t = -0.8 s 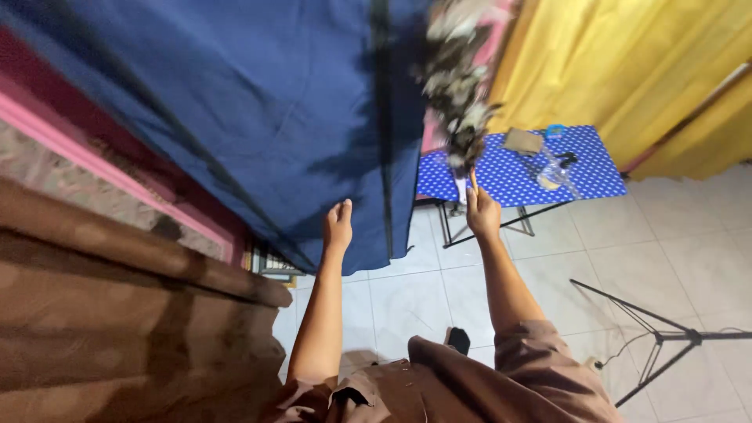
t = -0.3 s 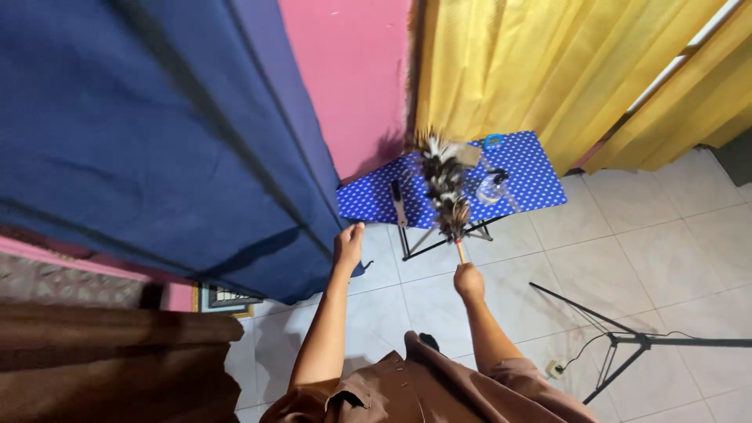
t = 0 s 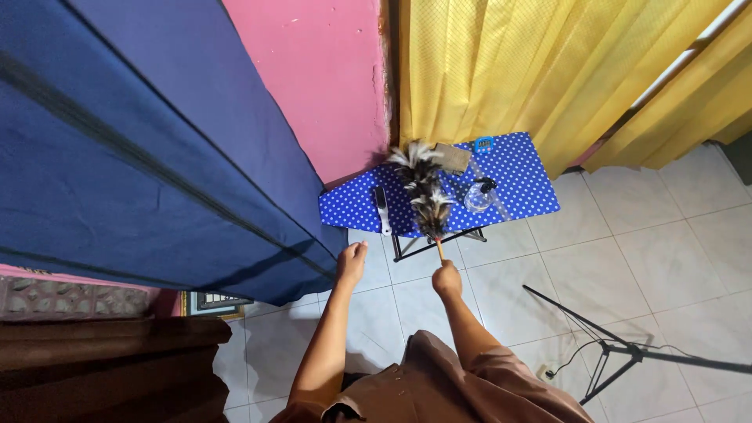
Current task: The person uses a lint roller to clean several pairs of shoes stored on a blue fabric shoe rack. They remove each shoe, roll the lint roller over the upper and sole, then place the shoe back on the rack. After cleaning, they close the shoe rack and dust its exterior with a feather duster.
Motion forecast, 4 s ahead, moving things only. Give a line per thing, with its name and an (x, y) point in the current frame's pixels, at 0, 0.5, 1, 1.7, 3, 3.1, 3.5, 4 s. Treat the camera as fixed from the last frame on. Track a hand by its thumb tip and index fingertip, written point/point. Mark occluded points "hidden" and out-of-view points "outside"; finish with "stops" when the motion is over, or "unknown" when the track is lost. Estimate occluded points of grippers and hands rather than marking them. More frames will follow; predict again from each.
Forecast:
feather duster: (427, 200) (432, 185) (429, 193) (430, 185) (423, 169) stops
left hand: (366, 240)/(363, 255) (373, 247)/(370, 260) (398, 238)/(393, 252) (371, 223)/(370, 236) (184, 294)/(200, 298) (178, 286)/(191, 284) (178, 261)/(193, 266) (149, 257)/(163, 265)
right hand: (442, 266)/(445, 262) (443, 245)/(444, 243) (444, 250)/(448, 248) (450, 218)/(445, 225) (279, 231)/(277, 233) (274, 221)/(272, 223) (260, 199)/(259, 203) (230, 229)/(232, 228)

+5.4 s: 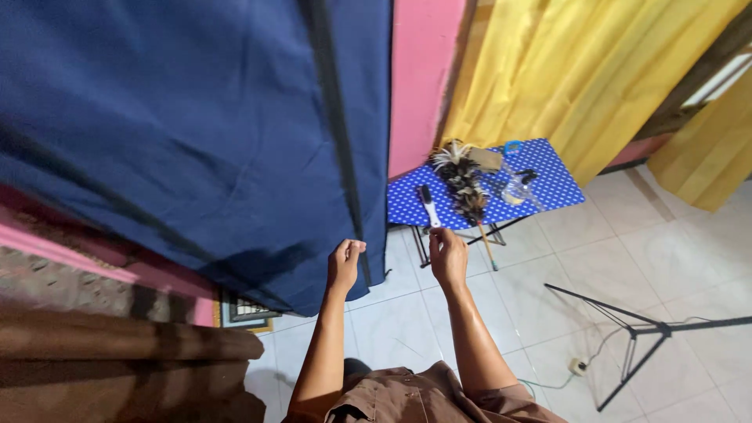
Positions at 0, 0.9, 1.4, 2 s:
clear spray bottle with black nozzle: (517, 189) (517, 189) (517, 189) (531, 157)
left hand: (355, 241)/(361, 244) (428, 178)/(429, 182) (435, 171)/(436, 175) (453, 185)/(454, 189)
right hand: (432, 234)/(433, 232) (491, 194)/(497, 194) (501, 194)/(517, 186) (520, 168)/(523, 163)

